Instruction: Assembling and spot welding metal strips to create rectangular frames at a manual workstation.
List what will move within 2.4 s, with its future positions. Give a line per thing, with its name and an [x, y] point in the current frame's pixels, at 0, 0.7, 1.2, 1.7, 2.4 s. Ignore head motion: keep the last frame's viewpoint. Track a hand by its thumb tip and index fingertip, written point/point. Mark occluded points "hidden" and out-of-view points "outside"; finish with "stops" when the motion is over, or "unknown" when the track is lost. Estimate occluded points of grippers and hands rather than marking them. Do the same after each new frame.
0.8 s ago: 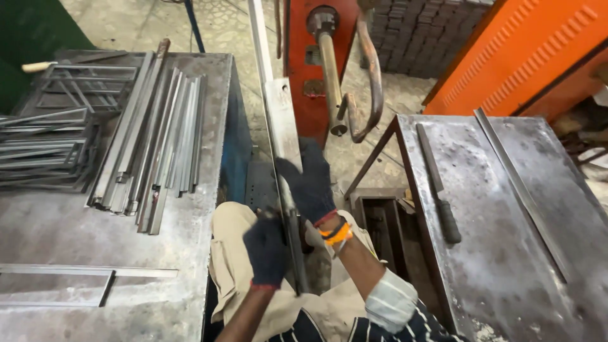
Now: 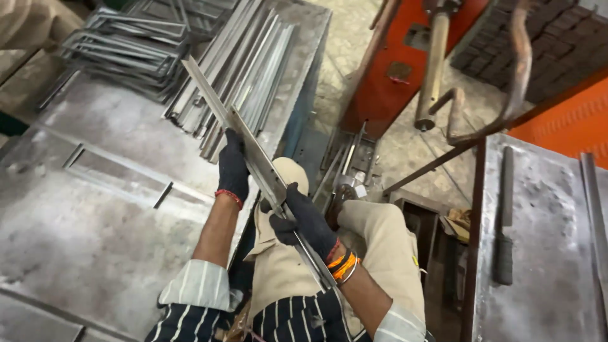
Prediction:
long metal strip with flat guide bar: [258, 166] [293, 177] [320, 165] [347, 173] [459, 215]
partial rectangular metal frame with two crossbars: [122, 172] [169, 190] [220, 130] [323, 147] [505, 210]
left hand: [229, 130]/[248, 141] [197, 190]/[195, 185] [209, 92]/[200, 55] [302, 90]/[309, 73] [423, 180]/[426, 142]
right hand: [293, 186]/[267, 208] [319, 192]/[294, 216] [339, 188]/[313, 204] [360, 213]/[347, 214] [444, 275]/[426, 253]

